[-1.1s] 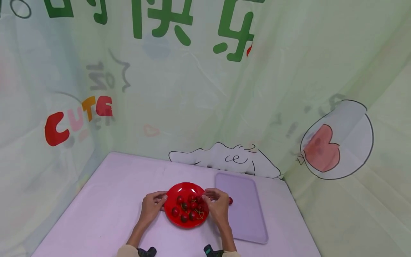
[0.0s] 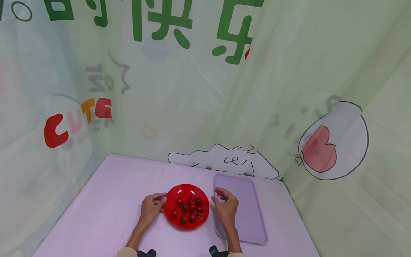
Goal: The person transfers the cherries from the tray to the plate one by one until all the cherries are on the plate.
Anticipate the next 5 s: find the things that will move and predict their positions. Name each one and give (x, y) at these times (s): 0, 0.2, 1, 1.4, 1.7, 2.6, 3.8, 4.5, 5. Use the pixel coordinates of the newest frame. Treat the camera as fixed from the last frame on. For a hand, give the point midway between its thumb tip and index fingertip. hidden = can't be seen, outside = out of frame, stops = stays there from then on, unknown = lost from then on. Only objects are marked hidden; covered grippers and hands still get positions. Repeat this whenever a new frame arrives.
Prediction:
dark red cherry: hidden hidden hidden hidden hidden hidden (218, 197) (212, 197) (210, 197)
right hand: (224, 191) (226, 191) (229, 192) (229, 194) (230, 194) (232, 193) (233, 193) (229, 193) (227, 193)

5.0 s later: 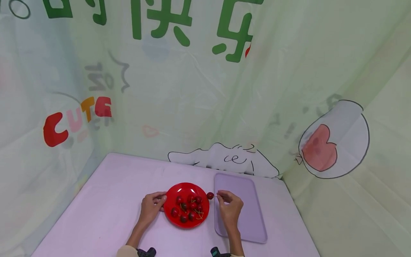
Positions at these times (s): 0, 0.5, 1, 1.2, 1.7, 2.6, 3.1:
dark red cherry: (210, 196) (208, 196) (204, 194) (202, 193) (198, 192) (189, 193) (185, 196)
right hand: (227, 192) (226, 192) (222, 191) (220, 190) (215, 189) (205, 189) (198, 192)

